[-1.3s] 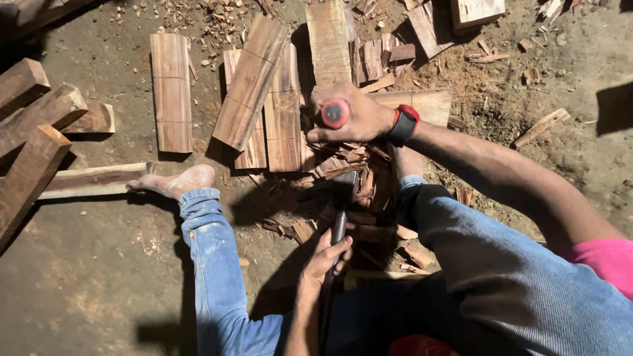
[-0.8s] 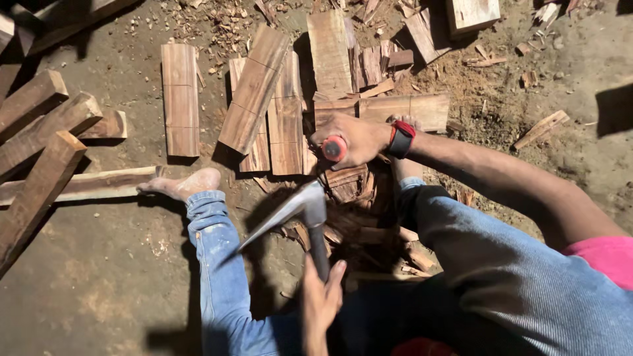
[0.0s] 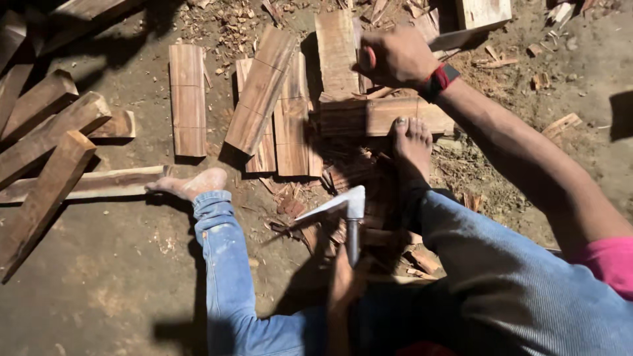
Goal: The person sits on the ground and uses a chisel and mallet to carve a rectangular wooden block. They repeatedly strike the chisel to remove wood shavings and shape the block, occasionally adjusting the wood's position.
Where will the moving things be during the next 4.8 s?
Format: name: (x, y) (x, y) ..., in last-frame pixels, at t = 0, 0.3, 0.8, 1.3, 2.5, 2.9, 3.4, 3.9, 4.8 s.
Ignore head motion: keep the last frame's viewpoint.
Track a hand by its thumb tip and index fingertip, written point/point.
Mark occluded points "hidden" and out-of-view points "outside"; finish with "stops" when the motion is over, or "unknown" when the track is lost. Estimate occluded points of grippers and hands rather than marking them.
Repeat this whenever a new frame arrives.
chisel with orange handle: (368, 59) (416, 81) stops
adze hammer with dark handle: (353, 227) (364, 231) (364, 231) (339, 183) (314, 126) (294, 102) (282, 97) (282, 89) (328, 144)
notched rectangular wooden block: (384, 117) (384, 117) (386, 115) (401, 110) (403, 107) (406, 108) stops
left hand: (372, 251)/(352, 238) (381, 257)/(377, 241) (374, 264)/(365, 259) (344, 236)/(348, 231) (329, 181)/(335, 184) (317, 185)/(323, 182) (306, 186)/(314, 180) (311, 182)/(319, 175) (340, 177)/(342, 184)
right hand: (374, 45)/(348, 31) (370, 104)/(334, 92) (380, 115)/(363, 81) (399, 107)/(378, 84) (396, 102)/(384, 91) (398, 112)/(385, 90) (396, 106)/(385, 94) (395, 125)/(389, 93) (390, 114)/(384, 85)

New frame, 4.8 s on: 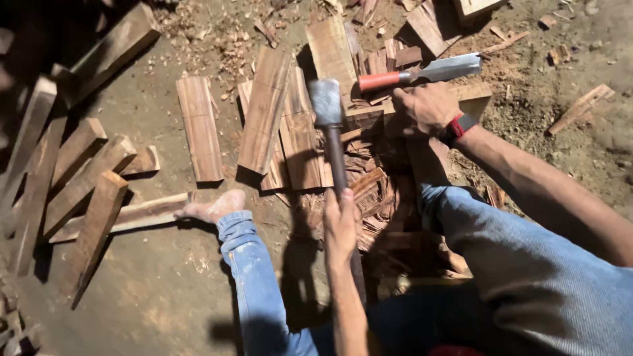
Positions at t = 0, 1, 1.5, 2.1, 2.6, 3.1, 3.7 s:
adze hammer with dark handle: (334, 153) (323, 152) (328, 135) (315, 129) (329, 128) (324, 127) (293, 126)
left hand: (350, 186)/(354, 191) (345, 196)/(349, 193) (348, 179)/(356, 178) (342, 191)/(349, 189) (351, 186)/(358, 181) (348, 182)/(357, 178) (328, 196)/(333, 183)
right hand: (396, 110)/(386, 82) (399, 131)/(396, 86) (400, 131)/(398, 86) (402, 120)/(394, 87) (397, 122)/(393, 78) (404, 112)/(392, 83) (400, 127)/(401, 83)

